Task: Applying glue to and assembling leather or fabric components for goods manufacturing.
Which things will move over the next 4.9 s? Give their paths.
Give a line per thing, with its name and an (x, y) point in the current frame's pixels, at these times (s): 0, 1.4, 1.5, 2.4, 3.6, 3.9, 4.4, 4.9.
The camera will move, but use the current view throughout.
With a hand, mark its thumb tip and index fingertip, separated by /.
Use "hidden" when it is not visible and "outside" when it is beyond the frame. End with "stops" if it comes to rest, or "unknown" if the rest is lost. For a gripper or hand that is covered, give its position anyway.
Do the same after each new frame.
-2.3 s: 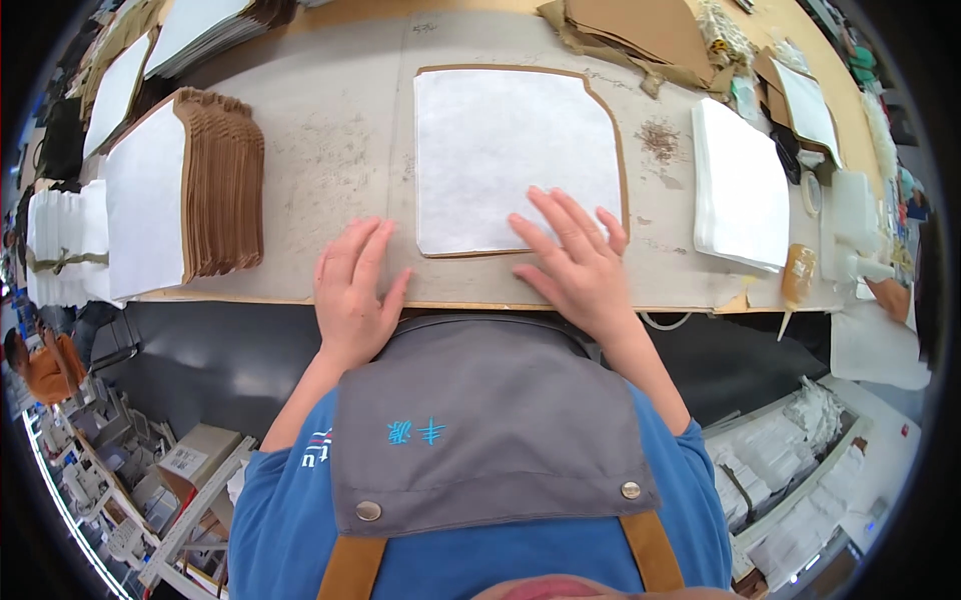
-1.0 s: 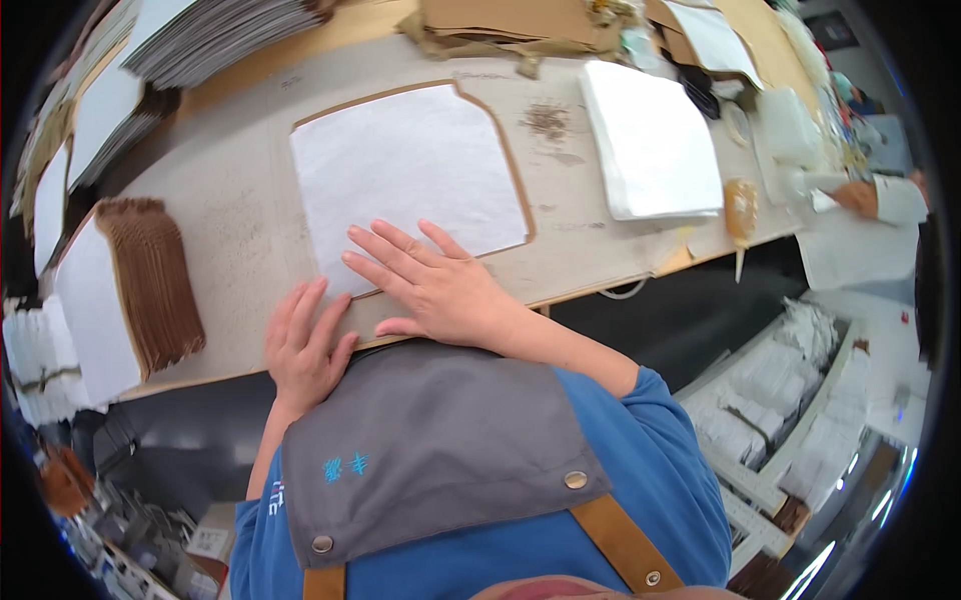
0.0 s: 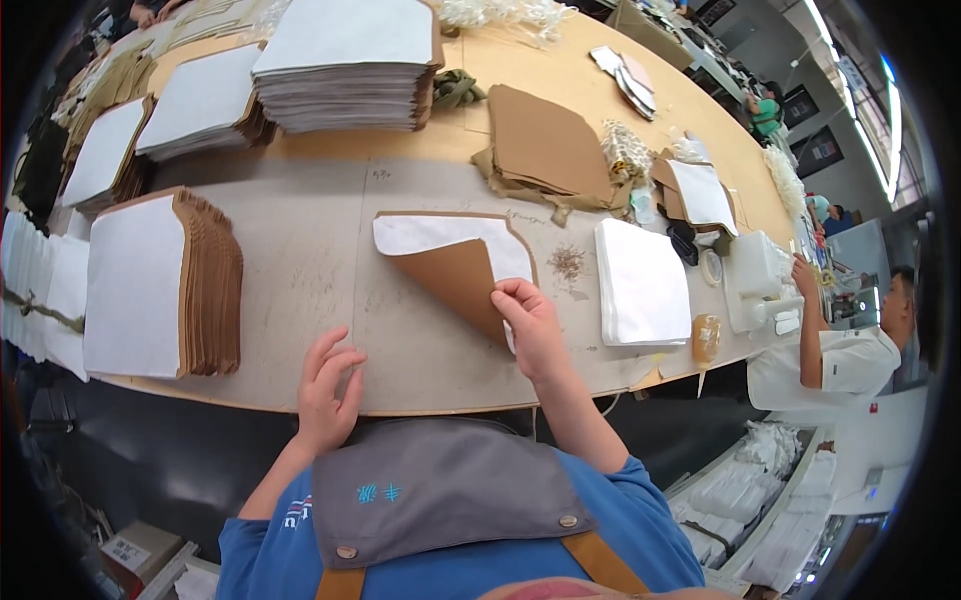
white lining sheet: (468, 240) (451, 286) stops
left hand: (354, 373)/(360, 358) (369, 363)/(374, 351) (369, 363)/(376, 352) (376, 350)/(378, 345) (376, 353)/(380, 347) (379, 356)/(384, 349) (374, 345)/(372, 344) (393, 349)/(395, 364)
right hand: (494, 295)/(489, 291) (423, 369)/(422, 354) (422, 371)/(421, 355) (416, 368)/(411, 355) (410, 369)/(411, 357) (395, 359)/(405, 354) (397, 354)/(401, 352) (399, 350)/(399, 352)

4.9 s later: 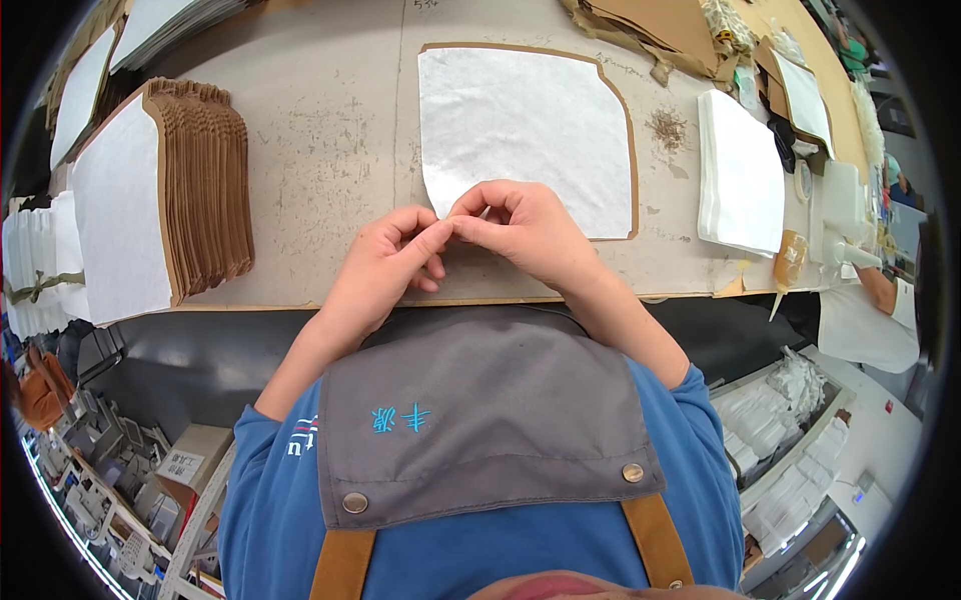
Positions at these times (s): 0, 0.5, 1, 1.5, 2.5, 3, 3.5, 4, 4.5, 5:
white lining sheet: (526, 141) (523, 141) (506, 132) (538, 108) (541, 143) (557, 128) (570, 135) (579, 118) (570, 118) (570, 110)
brown leather panel: (529, 141) (528, 141) (509, 153) (531, 144) (534, 154) (524, 170) (535, 167) (519, 175) (536, 173) (534, 178)
left hand: (446, 224)/(447, 241) (443, 232)/(442, 243) (412, 253)/(413, 262) (506, 242)/(541, 237) (517, 221)/(526, 215) (525, 160)/(525, 155) (550, 200)/(566, 182) (574, 146)/(579, 143) (584, 177)/(610, 166) (619, 158)/(616, 151)
right hand: (453, 225)/(454, 226) (456, 221)/(458, 221) (517, 109)/(523, 106) (489, 149)/(482, 139) (547, 261)/(543, 250) (556, 257)/(556, 236) (601, 248)/(598, 234) (595, 254)/(592, 240) (638, 240)/(636, 222) (636, 246)/(633, 238)

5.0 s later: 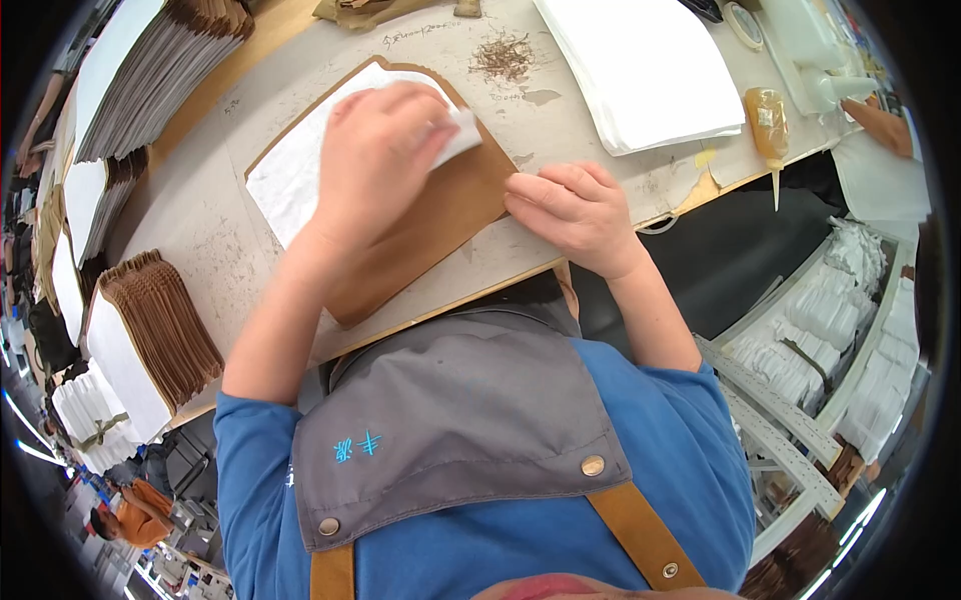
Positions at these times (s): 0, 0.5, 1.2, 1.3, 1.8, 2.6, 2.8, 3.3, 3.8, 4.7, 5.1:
white lining sheet: (360, 123) (366, 116) (328, 157) (337, 153) (333, 167) (328, 169) (334, 135) (299, 165) (362, 140) (336, 192) (347, 195)
brown leather panel: (396, 192) (387, 202) (389, 204) (389, 204) (389, 204) (378, 201) (371, 195) (329, 223) (384, 201) (368, 190) (368, 190)
left hand: (446, 130)/(438, 125) (366, 53)/(355, 52) (434, 133)/(423, 113) (429, 154)/(418, 123) (291, 246)/(276, 207) (340, 284)/(326, 268) (339, 283)/(327, 268) (302, 239)/(252, 195) (311, 265)/(278, 234) (302, 285)/(291, 273) (331, 315)/(327, 301)
right hand: (533, 206)/(518, 201) (514, 234)/(500, 226) (455, 150)/(452, 61) (442, 157)/(426, 84) (408, 160)/(396, 73) (324, 157)/(334, 142) (315, 104)/(327, 89) (333, 216)/(311, 197) (448, 156)/(446, 139) (506, 161)/(460, 146) (519, 180)/(479, 171)

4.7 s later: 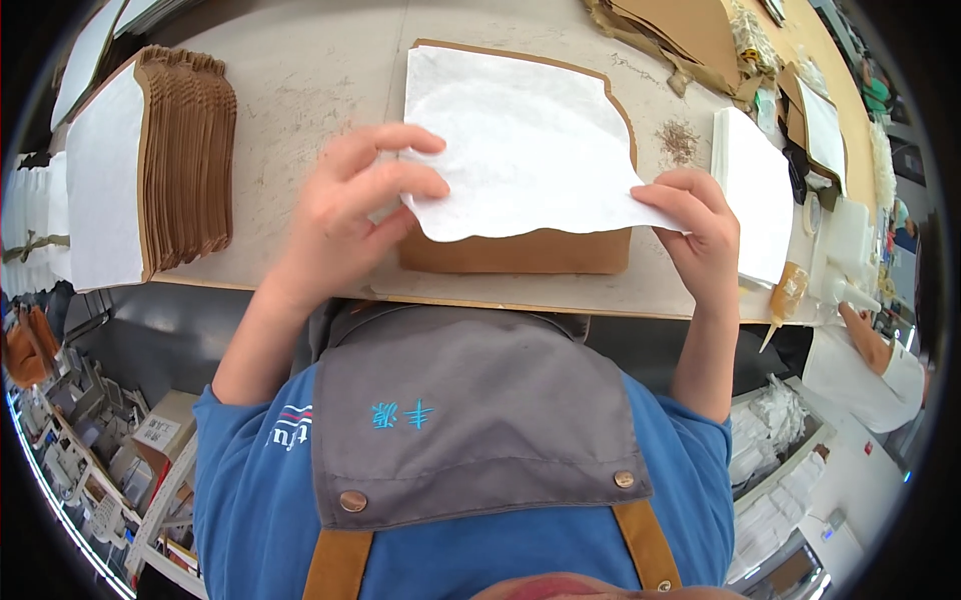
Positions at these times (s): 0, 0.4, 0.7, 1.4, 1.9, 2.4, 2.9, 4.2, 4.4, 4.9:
left hand: (417, 210)/(436, 194) (409, 254)/(434, 241) (421, 259)/(435, 244) (415, 264)/(433, 245) (405, 265)/(420, 247) (413, 275)/(430, 257) (398, 278)/(422, 260) (519, 254)/(552, 159) (501, 331)/(548, 244) (581, 280)/(601, 230)
right hand: (651, 222)/(638, 192) (641, 239)/(627, 216) (641, 251)/(619, 222) (632, 257)/(611, 232) (631, 263)/(606, 241) (627, 268)/(608, 248) (626, 267)/(608, 248) (617, 269)/(600, 250) stops

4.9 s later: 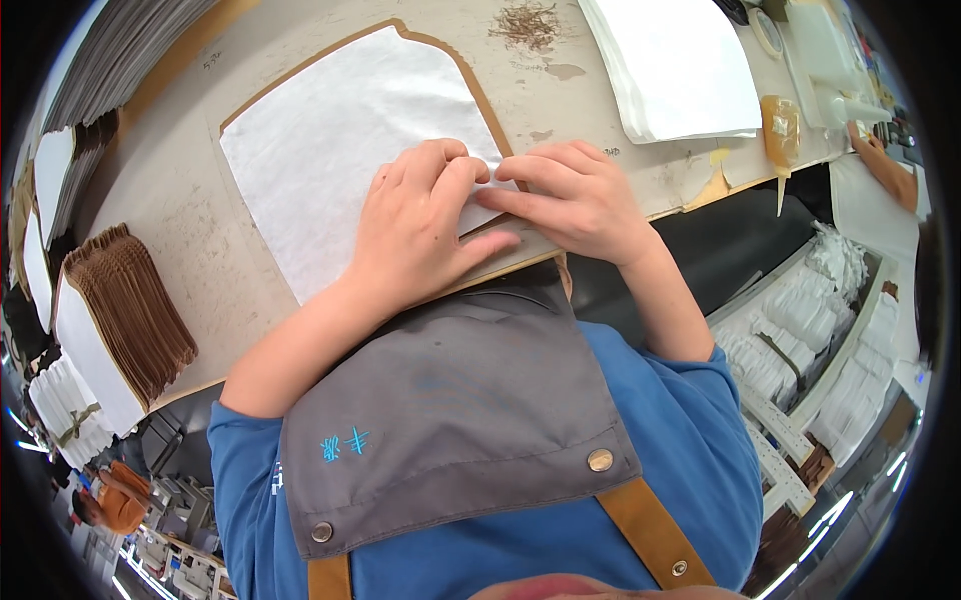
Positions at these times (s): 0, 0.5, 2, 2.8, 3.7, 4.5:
left hand: (493, 235)/(479, 174) (459, 190)/(455, 177) (481, 160)/(421, 73) (429, 230)/(368, 152) (522, 222)/(483, 129) (476, 114)/(419, 37)
right hand: (521, 203)/(491, 192) (518, 190)/(533, 182) (538, 163)/(513, 146) (590, 154)/(586, 137) (591, 151)/(588, 130) (597, 157)/(589, 135)

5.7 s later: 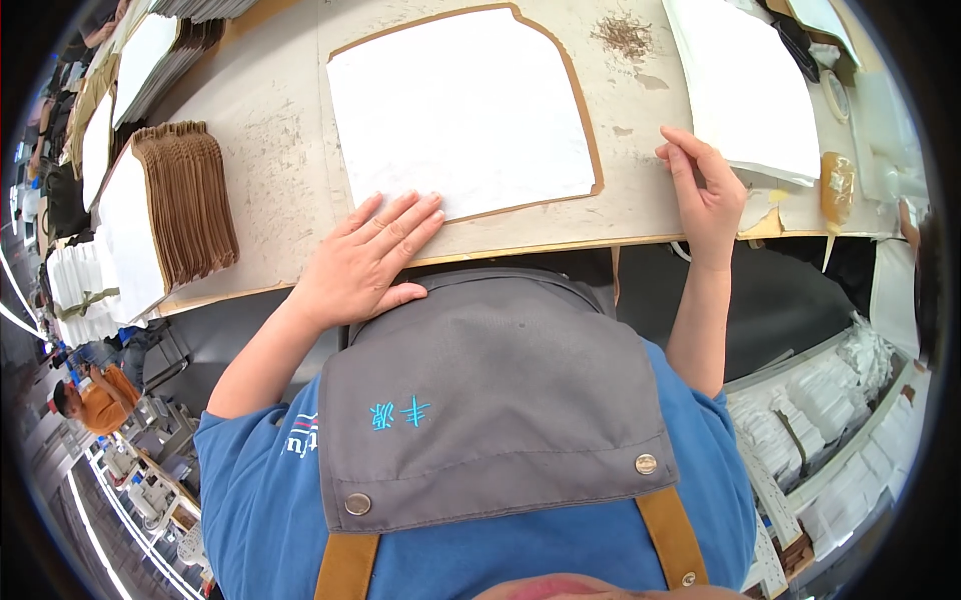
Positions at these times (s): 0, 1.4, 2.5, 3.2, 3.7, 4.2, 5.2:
white lining sheet: (459, 117) (459, 117) (459, 117) (459, 117) (459, 117) (461, 118) (384, 141)
brown leather panel: (464, 115) (464, 115) (464, 115) (464, 115) (464, 115) (466, 116) (389, 133)
left hand: (430, 301)/(430, 212) (389, 251)/(397, 234) (528, 195)/(568, 128) (375, 103)/(327, 58) (417, 121)/(381, 61) (373, 73)/(362, 45) (233, 129)/(260, 107)
right hand: (672, 150)/(667, 130) (556, 241)/(599, 159) (576, 214)/(578, 163) (591, 206)/(598, 157) (507, 166)/(509, 79) (601, 178)/(630, 114) (562, 80)/(551, 89)

